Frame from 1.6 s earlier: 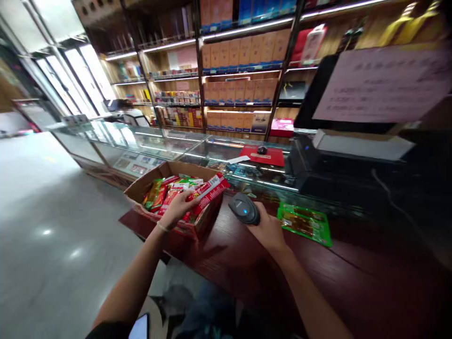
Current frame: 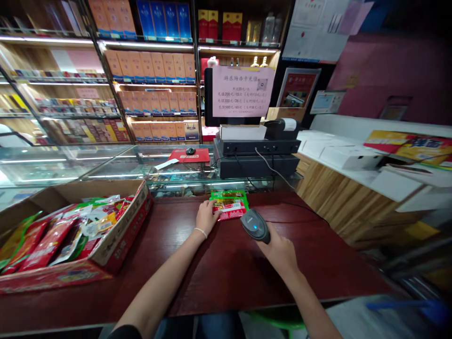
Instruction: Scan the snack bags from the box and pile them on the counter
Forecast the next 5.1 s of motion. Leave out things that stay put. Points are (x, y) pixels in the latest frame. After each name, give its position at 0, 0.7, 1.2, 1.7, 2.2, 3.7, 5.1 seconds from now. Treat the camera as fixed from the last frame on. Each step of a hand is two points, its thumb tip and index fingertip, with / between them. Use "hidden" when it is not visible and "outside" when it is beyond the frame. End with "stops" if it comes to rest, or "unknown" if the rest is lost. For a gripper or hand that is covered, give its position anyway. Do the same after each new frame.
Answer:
handheld barcode scanner: (255, 226) (178, 200) (126, 227) (132, 227) (142, 213) (264, 218) (119, 212)
long red snack packet: (51, 242) (51, 242) (51, 242) (38, 231) (71, 214) (236, 218) (236, 218)
left hand: (219, 211)/(217, 203) (92, 217)/(99, 209) (32, 246)/(31, 241) (49, 240)/(49, 231) (60, 225)/(71, 210) (218, 206)/(219, 203) (65, 247)/(59, 237)
right hand: (259, 236)/(262, 228) (178, 210)/(185, 199) (134, 235)/(137, 227) (142, 232)/(141, 225) (149, 222)/(148, 203) (265, 228)/(269, 219) (126, 222)/(131, 211)

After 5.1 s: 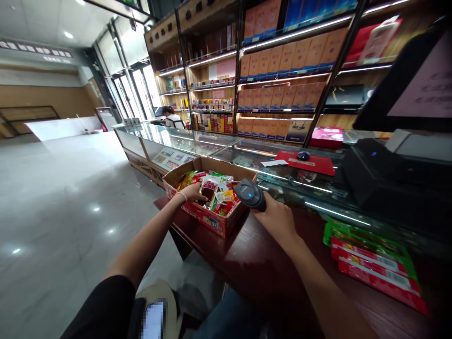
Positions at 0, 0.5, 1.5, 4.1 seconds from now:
handheld barcode scanner: (250, 195) (263, 198) (356, 250) (290, 213)
white packet of dark snack: (208, 191) (212, 170) (286, 204) (323, 222)
left hand: (207, 200)/(204, 191) (206, 175)/(207, 174) (294, 214)/(283, 211) (239, 187)/(237, 187)
right hand: (254, 206)/(258, 198) (265, 209)/(270, 201) (360, 264)/(365, 247) (291, 226)/(291, 213)

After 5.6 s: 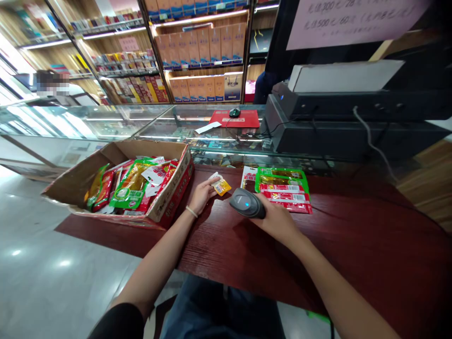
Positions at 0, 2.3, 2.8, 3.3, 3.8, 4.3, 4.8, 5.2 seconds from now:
handheld barcode scanner: (247, 203) (206, 175) (209, 170) (264, 170) (259, 188) (264, 186) (280, 179) (278, 179)
small yellow snack packet: (220, 186) (254, 181) stops
white packet of dark snack: hidden hidden (142, 142) (216, 157) (223, 177) (223, 178) (236, 181) (235, 184)
left hand: (216, 187)/(220, 179) (165, 177)/(162, 173) (141, 155)/(135, 155) (202, 173)/(202, 167) (216, 184)/(214, 184) (215, 184)/(214, 182) (232, 189)/(228, 181) (223, 185)/(229, 178)
right hand: (251, 216)/(250, 200) (207, 186)/(207, 176) (208, 184)/(211, 174) (256, 180)/(263, 168) (260, 198)/(268, 181) (262, 196)/(270, 186) (275, 189)/(282, 180) (270, 190)/(277, 181)

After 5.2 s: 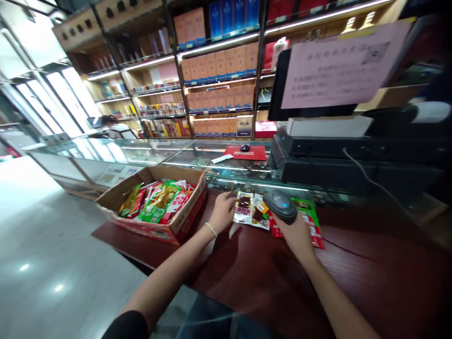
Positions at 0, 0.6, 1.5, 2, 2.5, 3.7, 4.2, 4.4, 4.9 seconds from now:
handheld barcode scanner: (280, 205) (214, 191) (211, 194) (265, 200) (273, 207) (269, 210) (279, 205) (277, 206) (231, 192)
green snack pouch: (159, 202) (159, 202) (144, 183) (218, 187) (235, 202) (225, 200) (242, 211) stops
left hand: (232, 208)/(238, 201) (154, 191)/(157, 186) (150, 189)/(148, 185) (216, 195)/(214, 192) (230, 203)/(229, 205) (227, 208)/(229, 209) (234, 212)/(234, 201) (234, 210)/(236, 202) (180, 186)/(182, 176)
right hand: (273, 215)/(280, 208) (210, 202)/(215, 195) (210, 205)/(213, 195) (260, 208)/(265, 202) (271, 216)/(275, 208) (266, 219)/(272, 210) (274, 214)/(282, 207) (271, 215)/(277, 207) (227, 203)/(231, 198)

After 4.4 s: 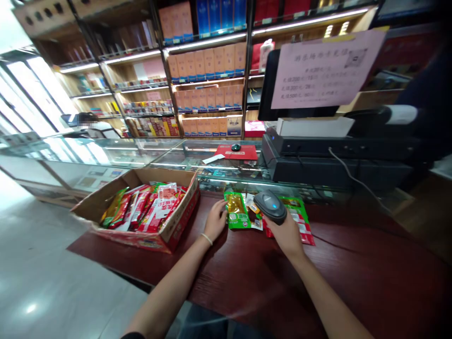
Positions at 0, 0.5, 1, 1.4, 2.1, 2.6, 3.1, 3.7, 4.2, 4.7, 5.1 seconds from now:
handheld barcode scanner: (270, 206) (224, 194) (183, 201) (187, 199) (243, 194) (261, 211) (259, 211) (285, 200) (262, 202) (189, 192) (174, 197)
green snack pouch: (114, 206) (114, 206) (120, 203) (124, 199) (179, 179) (227, 209) (229, 213) (251, 210) stops
left hand: (227, 212)/(230, 204) (170, 190)/(172, 179) (123, 209)/(116, 204) (117, 204)/(120, 204) (175, 178)/(178, 179) (222, 203)/(224, 205) (223, 208)/(224, 205) (243, 203)/(245, 194) (222, 191)/(225, 183) (125, 192)/(127, 185) (117, 207)/(117, 204)
right hand: (265, 216)/(270, 208) (221, 206)/(225, 200) (183, 210)/(185, 202) (187, 210)/(188, 200) (239, 206)/(244, 196) (260, 219)/(264, 207) (260, 222)/(263, 211) (280, 209)/(284, 203) (256, 211)/(259, 207) (186, 203)/(190, 197) (172, 207)/(176, 201)

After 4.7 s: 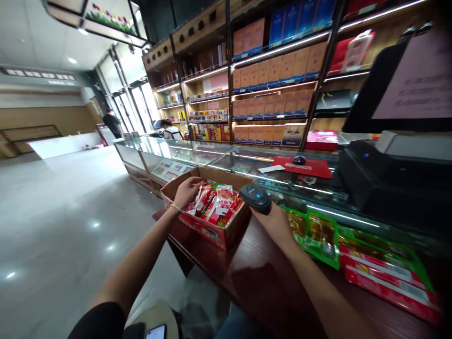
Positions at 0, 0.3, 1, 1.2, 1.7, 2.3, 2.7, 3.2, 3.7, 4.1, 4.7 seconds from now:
handheld barcode scanner: (256, 198) (240, 200) (258, 197) (273, 201) (347, 230) (339, 249) (371, 246) (442, 253) (367, 234) (275, 203) (255, 204)
short red snack packet: (189, 197) (189, 196) (191, 182) (210, 181) (294, 196) (285, 216) (288, 214) (346, 248) stops
left hand: (200, 185)/(202, 180) (189, 195)/(188, 193) (192, 182)/(190, 179) (210, 179)/(210, 181) (296, 204)/(288, 198) (291, 220)/(286, 218) (293, 221)/(287, 216) (333, 239)/(345, 235) (308, 209)/(310, 197) (210, 186)/(212, 179) (200, 205)/(194, 202)
right hand: (253, 208)/(256, 203) (238, 208)/(240, 203) (255, 207)/(257, 200) (270, 212)/(273, 203) (342, 243)/(350, 232) (341, 265)/(344, 249) (365, 257)/(375, 249) (426, 261)/(435, 259) (355, 242)/(355, 240) (270, 214)/(274, 210) (252, 213)/(254, 208)

